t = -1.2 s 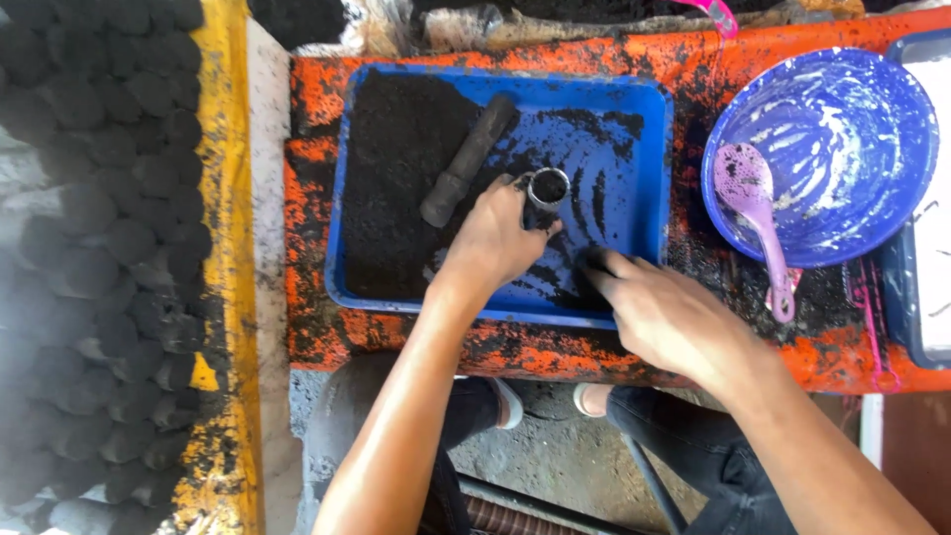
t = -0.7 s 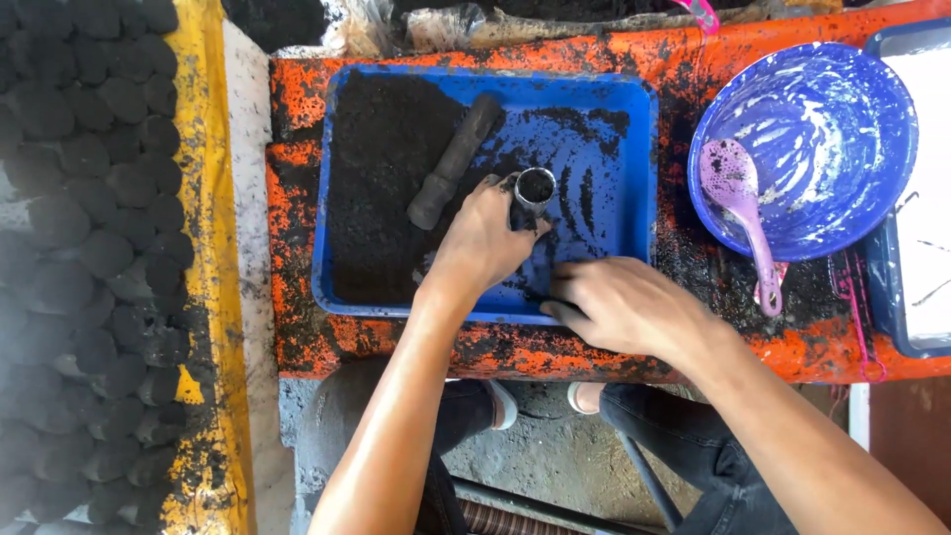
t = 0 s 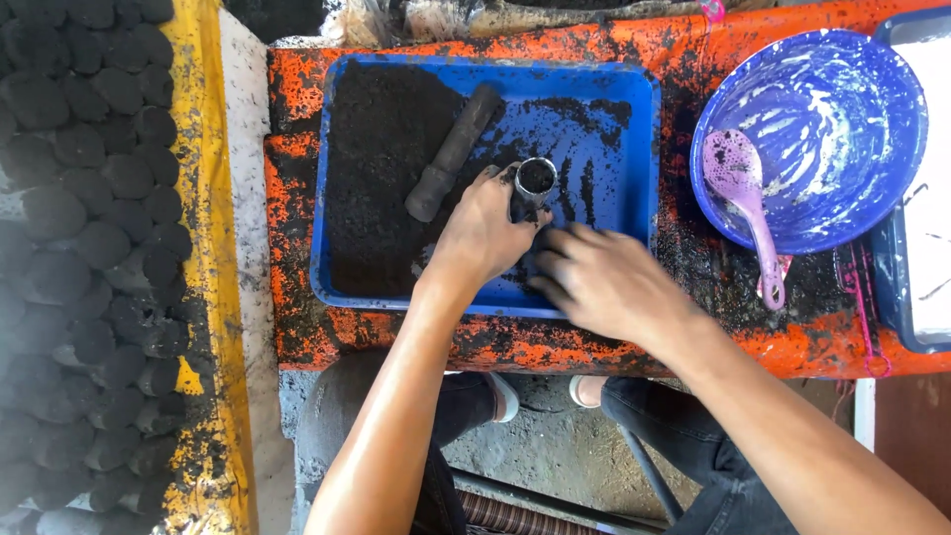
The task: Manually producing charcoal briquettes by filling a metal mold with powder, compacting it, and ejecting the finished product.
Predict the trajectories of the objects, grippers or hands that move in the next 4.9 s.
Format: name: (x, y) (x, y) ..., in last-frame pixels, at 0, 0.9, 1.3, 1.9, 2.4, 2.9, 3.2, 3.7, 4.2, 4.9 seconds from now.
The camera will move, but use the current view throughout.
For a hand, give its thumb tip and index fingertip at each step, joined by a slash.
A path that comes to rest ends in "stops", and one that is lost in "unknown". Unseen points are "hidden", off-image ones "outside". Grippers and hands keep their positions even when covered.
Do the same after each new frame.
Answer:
small heap of black charcoal powder: (547, 267) (570, 267) (586, 262) (563, 266) (561, 273) (558, 275) (568, 265) (577, 265) (588, 279) (576, 275)
left hand: (524, 227)/(528, 206) (533, 222)/(527, 174) (538, 220)/(527, 173) (540, 224)/(529, 183) (538, 220)/(530, 173) (537, 223)/(529, 184) (535, 224)/(530, 185) (536, 222)/(533, 180) (534, 223)/(531, 178) (541, 220)/(538, 185)
right hand: (534, 281)/(541, 274) (549, 238)/(548, 207) (578, 223)/(570, 216) (590, 264)/(565, 265) (579, 271)/(557, 278) (569, 274)/(554, 283) (510, 312)/(506, 297) (555, 294)/(555, 295) (592, 259)/(577, 246) (605, 293)/(569, 283)

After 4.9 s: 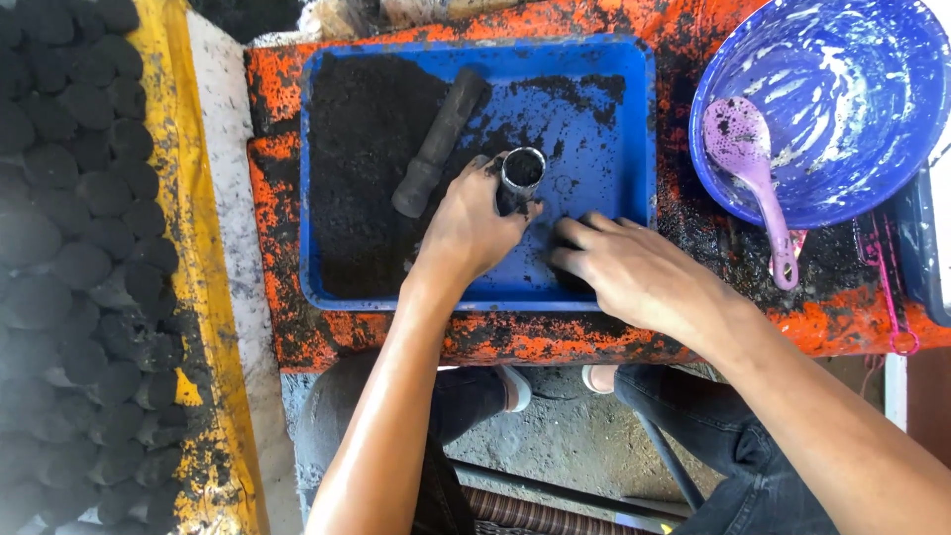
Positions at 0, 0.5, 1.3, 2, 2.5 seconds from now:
small heap of black charcoal powder: (569, 260) (551, 252) (588, 259) (587, 272) (578, 277)
right hand: (600, 277)/(563, 268) (586, 282)/(532, 277) (599, 257)/(583, 239) (575, 313)/(569, 288) (569, 299)/(575, 284)

